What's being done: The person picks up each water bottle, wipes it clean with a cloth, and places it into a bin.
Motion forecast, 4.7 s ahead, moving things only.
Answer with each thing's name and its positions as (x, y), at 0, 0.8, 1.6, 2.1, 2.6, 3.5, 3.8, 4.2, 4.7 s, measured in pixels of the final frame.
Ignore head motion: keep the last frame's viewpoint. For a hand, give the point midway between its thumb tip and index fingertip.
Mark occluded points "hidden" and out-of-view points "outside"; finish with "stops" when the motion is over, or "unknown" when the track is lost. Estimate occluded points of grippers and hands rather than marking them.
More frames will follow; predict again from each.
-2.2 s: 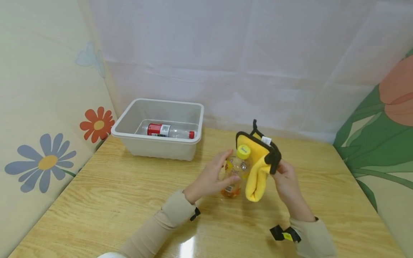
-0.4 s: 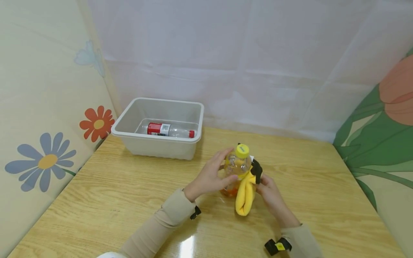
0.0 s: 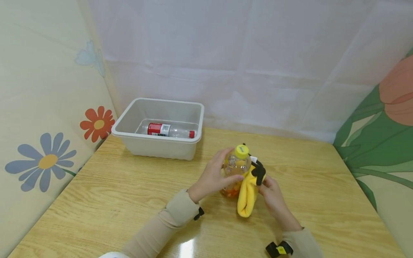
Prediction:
yellow cloth with black trim: (250, 183) (258, 179) (263, 163) (258, 161) (254, 163) (251, 173) (250, 178) (249, 181) (253, 180)
right hand: (256, 179) (269, 176) (274, 164) (270, 159) (265, 159) (257, 170) (254, 174) (254, 175) (259, 176)

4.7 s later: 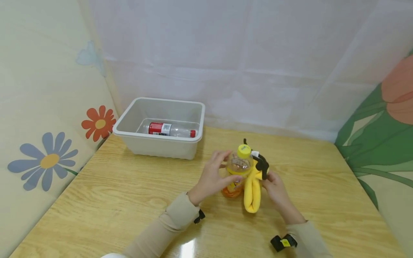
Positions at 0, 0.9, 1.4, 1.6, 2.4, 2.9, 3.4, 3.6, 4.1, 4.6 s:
yellow cloth with black trim: (254, 179) (266, 162) (262, 153) (261, 154) (256, 159) (255, 163) (252, 171) (251, 174) (247, 181) (256, 181)
right hand: (260, 176) (278, 161) (277, 152) unknown

